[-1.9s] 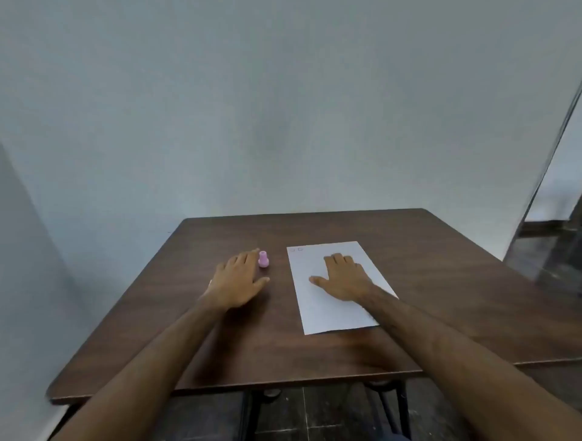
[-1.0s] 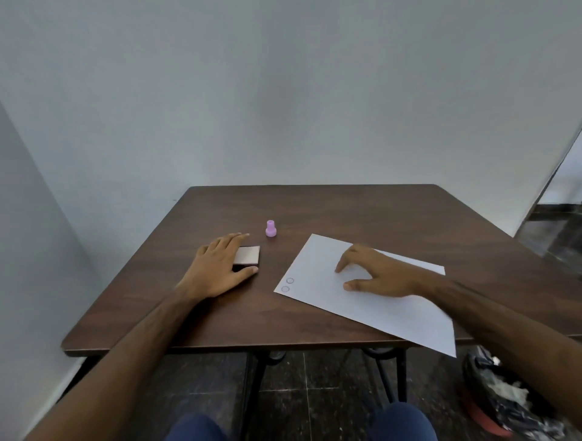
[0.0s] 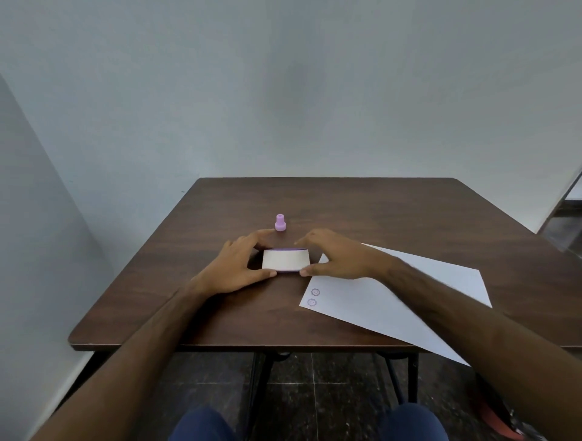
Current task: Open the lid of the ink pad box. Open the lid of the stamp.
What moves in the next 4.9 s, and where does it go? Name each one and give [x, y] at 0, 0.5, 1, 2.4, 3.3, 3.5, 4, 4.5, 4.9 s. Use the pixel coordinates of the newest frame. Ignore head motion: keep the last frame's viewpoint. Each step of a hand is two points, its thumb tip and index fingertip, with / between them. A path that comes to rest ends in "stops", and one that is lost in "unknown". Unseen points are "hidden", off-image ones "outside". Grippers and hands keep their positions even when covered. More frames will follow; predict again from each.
purple ink pad base: [286, 270] [285, 268] [286, 260] [278, 260] stops
white ink pad lid: [286, 260] [283, 258] [279, 242] [289, 222] stops
small pink stamp: [280, 222] [280, 222] [280, 222] [280, 222] [282, 227] [284, 228] [287, 231] [295, 220] [296, 220]
round pink stamp cap: [280, 229] [280, 229] [280, 229] [280, 229] [274, 226] [275, 228] [278, 231] [263, 228] [254, 234]
left hand: [274, 271]/[274, 231] [272, 271]/[270, 233] [274, 269]/[267, 225] [259, 222]/[258, 230] [275, 231]/[276, 219] [276, 235]/[275, 221] [278, 237]/[278, 225] [267, 230]/[261, 226] [258, 235]/[255, 229]
right hand: [303, 271]/[297, 247] [298, 269]/[296, 252] [294, 235]/[298, 243] [291, 214]/[296, 211] [282, 228]/[280, 224] [284, 231]/[281, 225] [283, 233]/[281, 224] [296, 219]/[291, 216] [299, 217]/[293, 220]

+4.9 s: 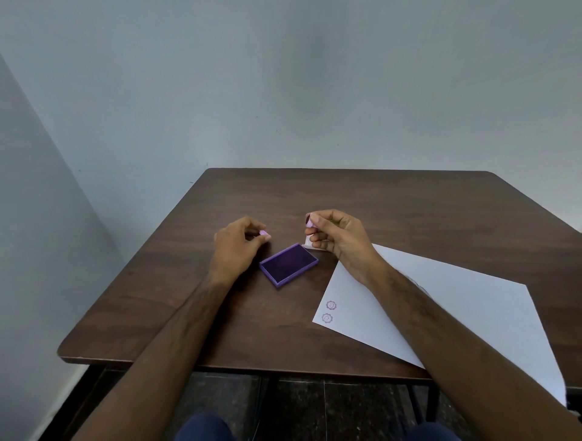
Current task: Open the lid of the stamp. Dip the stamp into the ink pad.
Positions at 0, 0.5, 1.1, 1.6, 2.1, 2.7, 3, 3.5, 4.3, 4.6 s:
purple ink pad base: [289, 265] [289, 265] [292, 269] [297, 278] [296, 279] stops
small pink stamp: [311, 221] [315, 222] [308, 243] [307, 257] stops
left hand: [268, 235]/[265, 228] [268, 234]/[264, 228] [283, 234]/[288, 242] [288, 255]/[298, 245] [288, 253]/[298, 248] [286, 253]/[297, 249] [286, 254]/[297, 251] stops
right hand: [314, 218]/[307, 220] [309, 223]/[306, 218] [303, 244]/[306, 242] [304, 258]/[308, 253] [306, 260]/[309, 258] stops

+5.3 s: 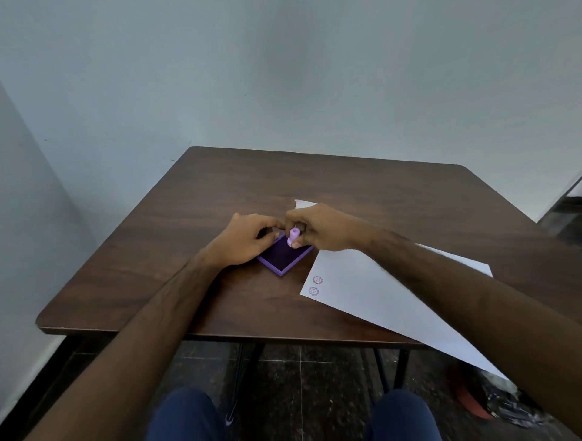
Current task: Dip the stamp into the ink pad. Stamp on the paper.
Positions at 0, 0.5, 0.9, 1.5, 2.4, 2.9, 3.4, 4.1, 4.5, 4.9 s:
small pink stamp: [294, 236] [329, 204] [339, 214] [329, 253] [326, 264] stops
left hand: [275, 232]/[286, 230] [281, 224]/[292, 219] [307, 255]/[315, 237] [311, 272]/[318, 246] [313, 280]/[319, 249] stops
right hand: [295, 241]/[301, 237] [333, 205]/[322, 204] [344, 214]/[332, 215] [324, 247]/[328, 250] [316, 261]/[325, 259] [314, 266]/[322, 262] stops

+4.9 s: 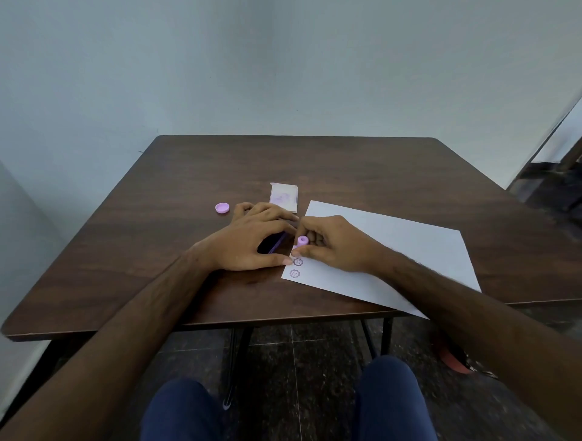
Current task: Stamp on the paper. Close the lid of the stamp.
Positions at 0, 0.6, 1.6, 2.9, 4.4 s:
small pink stamp: [302, 244] [319, 189] [306, 179] [301, 174] [241, 179]
round pink stamp cap: [222, 208] hidden [239, 199] [287, 177] [240, 188]
left hand: [292, 257]/[295, 234] [254, 203]/[269, 198] [241, 199]/[240, 195] [295, 188]/[291, 169] [247, 184]/[237, 184]
right hand: [295, 248]/[301, 243] [322, 183]/[316, 191] [308, 176]/[302, 180] [302, 178]/[296, 176] [296, 189]/[291, 186]

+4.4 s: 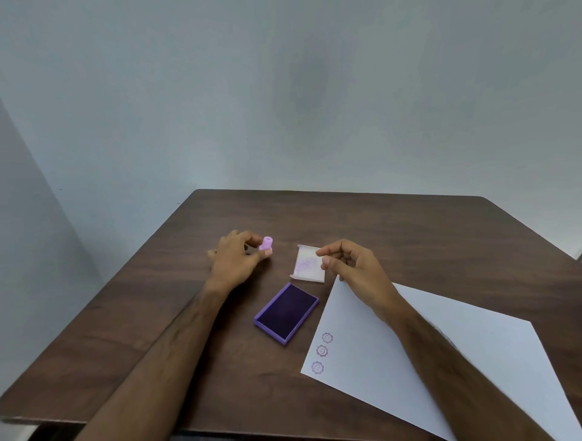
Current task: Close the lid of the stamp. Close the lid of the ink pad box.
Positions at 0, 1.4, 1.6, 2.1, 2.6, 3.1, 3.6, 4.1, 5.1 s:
purple ink pad base: [286, 313] [283, 288] [286, 289] [295, 287] [295, 294] [295, 294] [295, 294] [294, 300] [294, 299]
white ink pad lid: [309, 264] [311, 259] [310, 258] [324, 231] [301, 243] [296, 262] [296, 278] [294, 282] [294, 284]
left hand: [272, 248]/[263, 247] [268, 303]/[278, 257] [273, 302]/[280, 255] [284, 295]/[283, 250] [283, 269]/[266, 218] [280, 282]/[274, 243] [280, 293]/[278, 261] [278, 296]/[276, 268] [279, 294]/[284, 269]
right hand: [325, 258]/[319, 254] [315, 275]/[312, 265] [317, 268]/[315, 262] [343, 243]/[343, 244] [332, 248]/[323, 246] [317, 263]/[321, 233] [312, 292]/[310, 261] [310, 294]/[307, 266] [309, 295]/[305, 264]

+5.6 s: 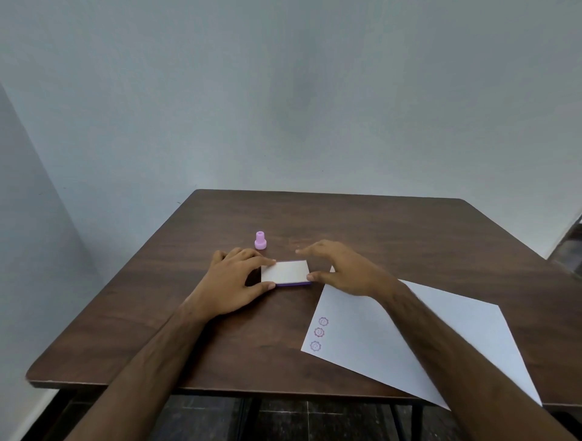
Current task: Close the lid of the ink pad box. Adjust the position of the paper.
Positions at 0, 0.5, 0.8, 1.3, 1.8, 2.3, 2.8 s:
white paper sheet: [409, 336] [409, 336] [409, 336] [413, 337] [349, 274] [348, 259] [348, 258]
purple ink pad base: [286, 284] [258, 273] [252, 269] [233, 276] [214, 282] stops
white ink pad lid: [286, 272] [253, 266] [247, 262] [226, 271] stops
left hand: [273, 282]/[273, 261] [254, 269]/[256, 259] [242, 264]/[242, 258] [270, 272]/[268, 267] [314, 264]/[309, 257] [313, 254]/[312, 238] [320, 256]/[311, 235]
right hand: [309, 276]/[298, 252] [275, 267]/[259, 259] [300, 265]/[288, 254] [371, 299]/[357, 286] [360, 255]/[362, 239] [359, 246]/[363, 231] [362, 246]/[365, 228]

